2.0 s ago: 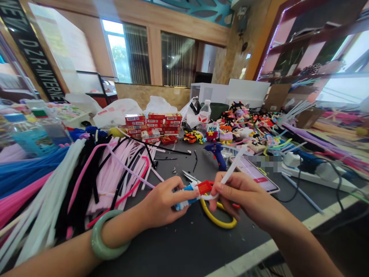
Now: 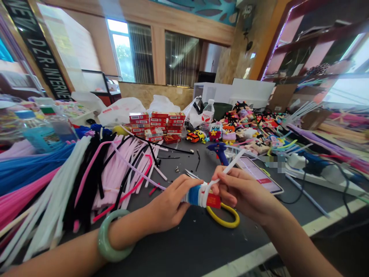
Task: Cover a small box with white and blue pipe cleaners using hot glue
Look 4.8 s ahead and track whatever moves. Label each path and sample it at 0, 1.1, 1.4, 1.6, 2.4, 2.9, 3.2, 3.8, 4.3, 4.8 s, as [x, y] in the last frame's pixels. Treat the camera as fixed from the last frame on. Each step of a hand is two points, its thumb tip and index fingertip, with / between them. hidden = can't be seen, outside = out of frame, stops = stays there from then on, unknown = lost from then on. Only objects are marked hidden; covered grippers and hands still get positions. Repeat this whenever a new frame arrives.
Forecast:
small red box with blue and white wrapping: [203, 196] [202, 203] [201, 201] [200, 199] [203, 205] [205, 207] [205, 207] stops
white pipe cleaner: [223, 173] [223, 181] [221, 186] [226, 199] [218, 183] [218, 180] [218, 181] [219, 182] [219, 181] [222, 179]
left hand: [187, 201]/[205, 186] [199, 213]/[205, 198] [197, 210]/[204, 199] [198, 212]/[204, 204] [199, 218]/[207, 212] [200, 222]/[205, 214] [200, 221]/[205, 212] [200, 223]/[206, 214] stops
right hand: [219, 173]/[217, 182] [216, 182]/[215, 192] [213, 189]/[212, 199] [210, 208]/[212, 217] [206, 191]/[211, 201] [208, 189]/[211, 194] [208, 191]/[212, 193] [208, 193]/[215, 192] [208, 192]/[213, 193] [211, 188]/[209, 188]

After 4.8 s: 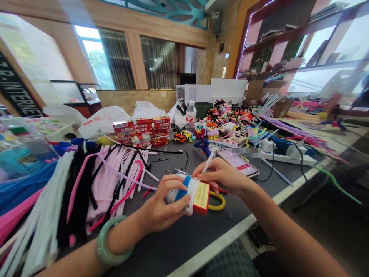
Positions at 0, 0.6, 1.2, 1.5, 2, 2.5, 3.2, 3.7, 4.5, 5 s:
white pipe cleaner: [204, 170] [200, 167] [198, 166] [198, 166] [198, 167] [196, 169] stops
left hand: [187, 209]/[191, 203] [187, 209]/[190, 198] [185, 204]/[188, 194] [185, 203]/[188, 193] [186, 203]/[188, 192] [187, 206]/[189, 186] [186, 198]/[190, 186] [186, 198]/[191, 188] [182, 194]/[192, 186] [183, 197]/[192, 189]
right hand: [195, 179]/[194, 180] [192, 175]/[190, 175] [191, 172]/[191, 175] [191, 171]/[192, 174] [190, 172]/[191, 176] [190, 175]/[190, 178] [190, 174]/[193, 178] [190, 174]/[193, 176] [190, 168]/[195, 172] [194, 169]/[195, 173]

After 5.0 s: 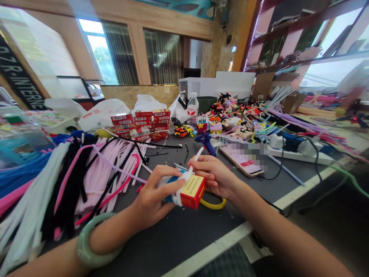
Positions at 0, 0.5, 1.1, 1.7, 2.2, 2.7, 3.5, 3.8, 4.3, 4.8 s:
small red box with blue and white wrapping: [187, 189] [186, 192] [182, 195] [182, 195] [182, 192] [182, 192] [177, 182] [179, 183] [176, 178] [171, 178]
white pipe cleaner: [193, 165] [193, 165] [188, 169] [188, 170] [189, 168] [189, 167] [187, 158] [191, 158] [193, 145] [192, 144]
left hand: [177, 194]/[187, 185] [178, 198]/[183, 188] [176, 192]/[184, 180] [177, 192]/[185, 182] [178, 190]/[185, 182] [178, 190]/[185, 181] [175, 184]/[182, 170] [175, 183]/[184, 171] [173, 178]/[185, 165] [167, 173]/[177, 166]
right hand: [190, 163]/[193, 168] [189, 162]/[191, 167] [186, 166]/[189, 171] [186, 163]/[189, 172] [185, 162]/[188, 171] [184, 163]/[189, 171] [191, 162]/[197, 173] [191, 160]/[195, 171] [177, 194]/[180, 169] [182, 188]/[171, 165]

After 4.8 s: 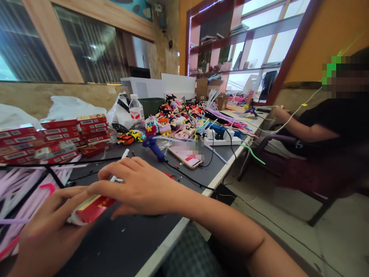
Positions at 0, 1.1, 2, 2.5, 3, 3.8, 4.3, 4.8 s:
small red box with blue and white wrapping: [92, 206] [110, 203] [112, 210] [111, 210] [109, 211] stops
white pipe cleaner: [124, 156] [120, 180] [119, 189] [125, 179] [124, 178] [124, 178] [124, 177] [126, 176]
left hand: [94, 200]/[95, 190] [113, 205]/[116, 189] [111, 210]/[117, 193] [111, 209]/[116, 194] [110, 210]/[113, 197] [110, 214]/[110, 200] [108, 216]/[109, 200] [109, 215]/[113, 197]
right hand: [110, 213]/[88, 191] [117, 216]/[100, 177] [122, 228]/[108, 196] [113, 245]/[104, 211] [113, 242]/[102, 208] [112, 243]/[105, 210] [115, 234]/[110, 203] [118, 220]/[115, 201]

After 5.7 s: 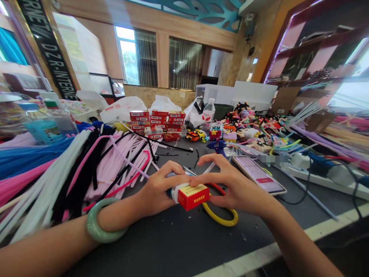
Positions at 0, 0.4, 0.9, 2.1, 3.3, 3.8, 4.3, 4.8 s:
small red box with blue and white wrapping: [190, 194] [191, 194] [190, 187] [193, 199] [194, 204] stops
white pipe cleaner: [208, 170] [210, 169] [205, 165] [213, 171] [219, 172] [219, 171] [212, 178] [217, 172]
left hand: [189, 195]/[195, 183] [189, 196]/[195, 183] [186, 189]/[193, 176] [192, 203]/[196, 188] [191, 204]/[199, 191] [190, 204]/[199, 189] stops
right hand: [206, 194]/[190, 187] [205, 190]/[192, 187] [202, 184]/[192, 180] [207, 187]/[200, 192] [209, 187]/[204, 196] [210, 187]/[206, 195] [213, 188]/[213, 193] [210, 185]/[204, 190]

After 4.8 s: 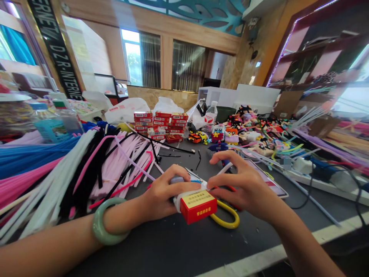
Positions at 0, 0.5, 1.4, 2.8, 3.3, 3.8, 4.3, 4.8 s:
small red box with blue and white wrapping: [195, 203] [195, 202] [194, 199] [193, 199] [194, 200] [191, 197] [183, 178] [182, 179]
white pipe cleaner: [219, 174] [218, 174] [216, 172] [204, 183] [207, 183] [208, 179] [207, 166] [207, 159]
left hand: [193, 204]/[201, 188] [192, 203]/[200, 187] [193, 199]/[199, 185] [191, 199]/[198, 186] [192, 197]/[200, 186] [190, 189]/[196, 182] [188, 183]/[190, 172] [189, 185]/[185, 175]
right hand: [212, 186]/[207, 191] [212, 183]/[206, 190] [210, 181]/[209, 187] [214, 178]/[208, 187] [212, 178]/[210, 185] [213, 179]/[212, 186] [217, 171]/[208, 177] [203, 178]/[203, 180]

